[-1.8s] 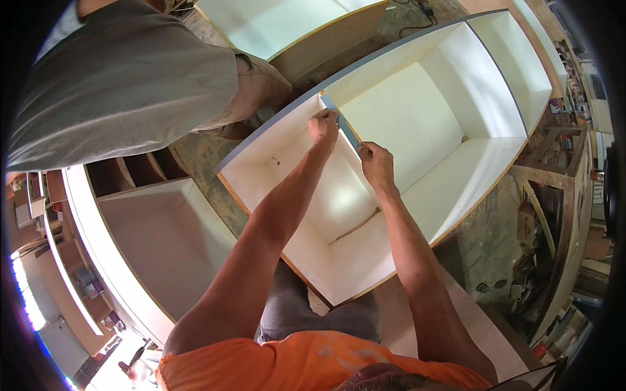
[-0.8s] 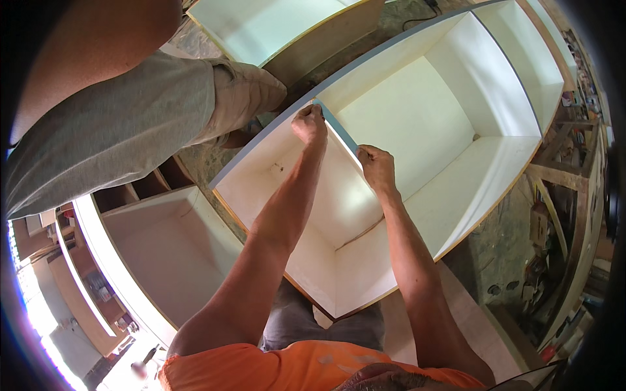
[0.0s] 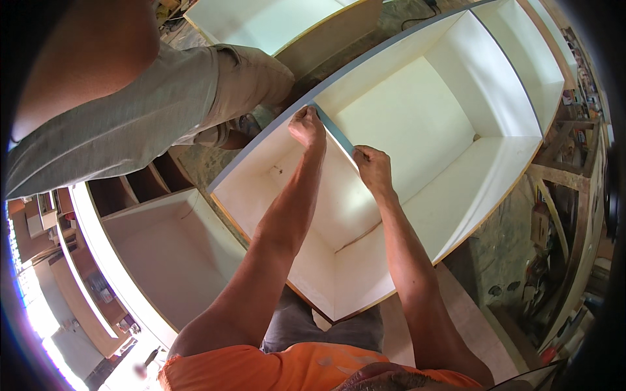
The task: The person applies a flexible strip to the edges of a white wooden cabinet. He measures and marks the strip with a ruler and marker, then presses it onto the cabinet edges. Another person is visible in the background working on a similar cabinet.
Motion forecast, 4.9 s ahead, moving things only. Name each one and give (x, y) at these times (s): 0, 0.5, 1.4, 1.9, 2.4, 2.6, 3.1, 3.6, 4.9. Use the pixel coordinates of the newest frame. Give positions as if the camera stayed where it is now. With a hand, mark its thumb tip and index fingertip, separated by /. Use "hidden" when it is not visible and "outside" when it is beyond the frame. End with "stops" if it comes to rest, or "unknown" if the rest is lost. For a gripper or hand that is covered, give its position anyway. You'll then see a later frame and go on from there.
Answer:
grey edge banding strip: (343, 140) (340, 141) (340, 142) (341, 143) (336, 142) (335, 150) (370, 196) (352, 175) (358, 192)
left hand: (311, 108)/(311, 107) (308, 108)/(307, 107) (309, 114)/(317, 104) (311, 110)/(318, 104) (306, 106)/(314, 104) (302, 105)/(310, 99) (375, 203)/(392, 196) (401, 239)/(411, 234) (413, 258)/(422, 254)
right hand: (357, 152)/(355, 152) (357, 153)/(354, 155) (351, 156)/(354, 147) (351, 155)/(355, 149) (348, 156)/(352, 151) (357, 174)/(362, 164) (422, 257)/(422, 249) (416, 252)/(416, 245) (425, 270)/(425, 267)

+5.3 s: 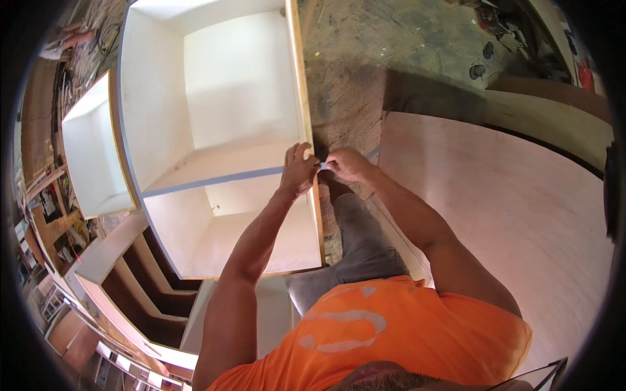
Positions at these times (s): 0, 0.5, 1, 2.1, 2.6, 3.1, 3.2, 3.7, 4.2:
grey edge banding strip: (240, 176) (228, 179) (213, 180) (219, 180) stops
long grey edge banding offcut: hidden hidden (402, 136) (313, 212) (206, 178) (278, 298) (298, 309) (352, 237) (246, 40)
left hand: (316, 169)/(317, 161) (316, 172)/(319, 167) (293, 175)/(296, 172) (244, 339)/(234, 337) (214, 288)/(201, 265) (239, 362)/(232, 358) (262, 378)/(252, 373) (281, 375)/(279, 374) (85, 90)/(103, 67)
right hand: (329, 166)/(330, 164) (327, 159)/(325, 158) (307, 175)/(307, 168) (349, 210)/(345, 193) (377, 64)/(386, 63) (360, 161)/(373, 144) (364, 181)/(370, 157) (415, 79)/(413, 60) outside

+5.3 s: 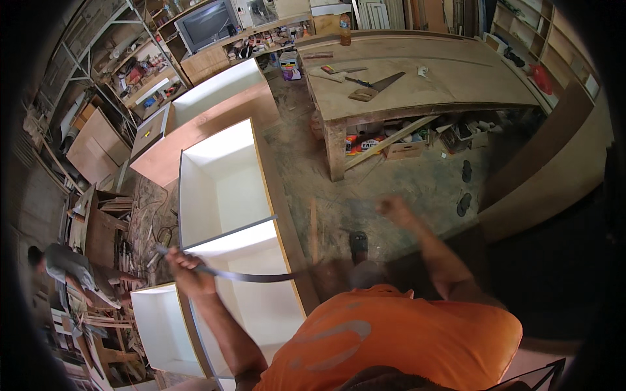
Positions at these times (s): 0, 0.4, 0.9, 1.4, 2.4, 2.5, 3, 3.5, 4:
long grey edge banding offcut: (249, 278) (284, 183) (264, 118) (252, 75) (251, 55) (249, 56) (262, 48) stops
steel try square with red handle: (342, 70) (342, 70) (342, 70) (342, 70) (342, 70) (342, 70) (342, 70) (345, 73) (339, 54)
neon yellow marker: hidden (330, 67) (330, 67) (330, 67) (348, 68) (348, 62) (351, 86) (345, 80) (342, 63)
left hand: (166, 256)/(172, 253) (240, 144)/(252, 142) (238, 101)/(248, 100) (244, 65)/(251, 66) (247, 48)/(250, 48) (247, 48)/(250, 48) (261, 41)/(263, 41) (268, 38)/(271, 38) (263, 36)/(265, 37)
right hand: (378, 209)/(376, 203) (317, 214)/(313, 215) (294, 140)/(290, 137) (268, 64)/(264, 60) (349, 67)/(352, 66) (349, 64)/(352, 64) (349, 86)/(357, 91) (341, 81)/(350, 88) (340, 64)/(342, 67)

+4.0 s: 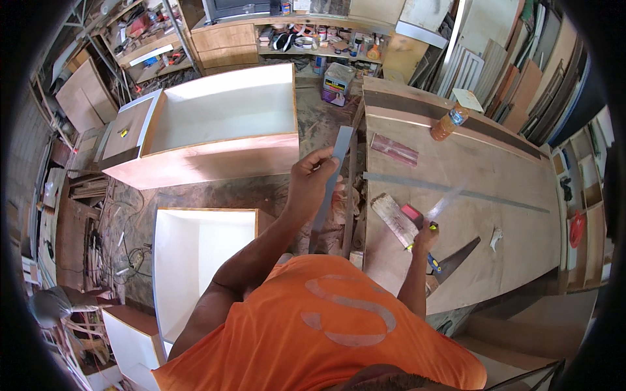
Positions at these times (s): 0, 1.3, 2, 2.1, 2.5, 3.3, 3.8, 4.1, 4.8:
long grey edge banding offcut: (326, 200) (325, 190) (345, 182) (345, 182) (345, 183) (337, 190) (331, 194) stops
steel try square with red handle: (434, 209) (285, 144) (308, 130) (308, 130) (309, 132) (297, 146) (295, 146) (296, 147) (308, 153)
neon yellow marker: (430, 229) (376, 155) (401, 154) (401, 154) (402, 155) (393, 159) (410, 154) (398, 156) (402, 161)
left hand: (333, 160)/(336, 151) (323, 165)/(330, 168) (349, 160)/(355, 156) (348, 159)/(354, 155) (351, 160)/(357, 159) (344, 159)/(348, 168) (338, 163)/(341, 175) (340, 165)/(346, 170) (337, 169)/(336, 177)
right hand: (425, 217)/(424, 222) (339, 147)/(343, 148) (367, 143)/(369, 144) (368, 142)/(369, 145) (368, 142)/(371, 144) (374, 143)/(367, 153) (442, 138)/(409, 143) (418, 136)/(392, 146) (402, 144)/(390, 160)

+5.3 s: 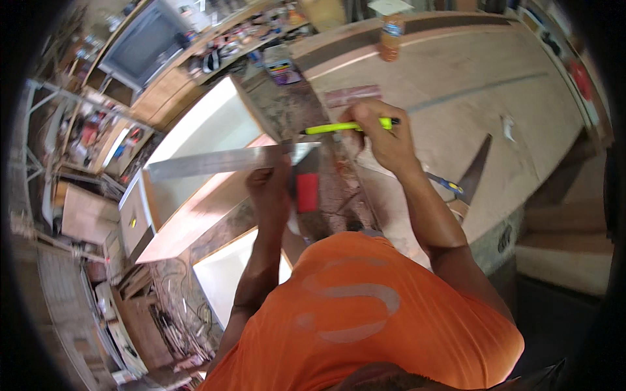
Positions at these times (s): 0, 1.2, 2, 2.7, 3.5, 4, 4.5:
long grey edge banding offcut: (291, 191) (310, 167) (197, 177) (137, 205) (160, 233) (126, 348) (138, 305)
steel try square with red handle: (249, 158) (318, 121) (452, 145) hidden hidden (95, 281) hidden
neon yellow marker: (347, 126) (369, 166) (437, 166) hidden hidden hidden hidden
left hand: (283, 157)/(288, 170) (306, 147)/(309, 153) (160, 144)/(164, 139) (110, 215)/(112, 210) (144, 337)/(136, 333) (127, 358)/(121, 357) (127, 369)/(128, 368)
right hand: (351, 109)/(342, 124) (365, 142)/(360, 137) (434, 156)/(434, 158) (350, 101)/(352, 102) (209, 128)/(210, 129) (173, 189)/(174, 188) (148, 215)/(149, 214)

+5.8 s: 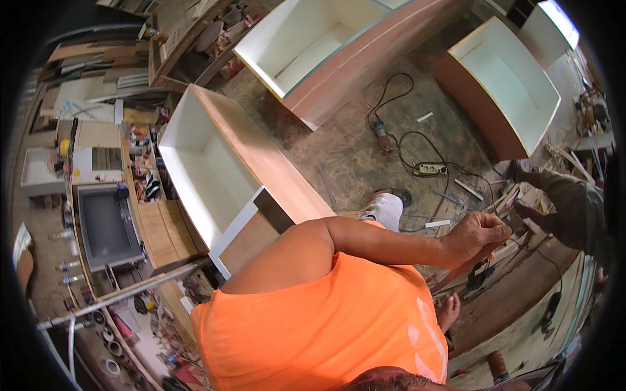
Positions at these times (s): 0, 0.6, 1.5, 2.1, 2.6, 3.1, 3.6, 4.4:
long grey edge banding offcut: (465, 266) (425, 273) (442, 290) (409, 270) (402, 279) (421, 257) (453, 134) (414, 126)
small grey banding piece: hidden hidden hidden hidden (409, 174) (410, 169) (430, 176) (407, 186)
left hand: (508, 228)/(504, 236) (422, 217)/(427, 211) (388, 233)/(384, 222) (396, 192)/(396, 195) (410, 176)/(407, 181) (410, 171)/(409, 174) (435, 170)/(432, 175) (400, 174)/(404, 174)
right hand: (446, 300)/(447, 295) (434, 283)/(427, 285) (444, 300)/(432, 305) (401, 291)/(401, 296) (396, 292)/(396, 294) (412, 279)/(410, 283) (453, 176)/(453, 174) (416, 186)/(418, 190)

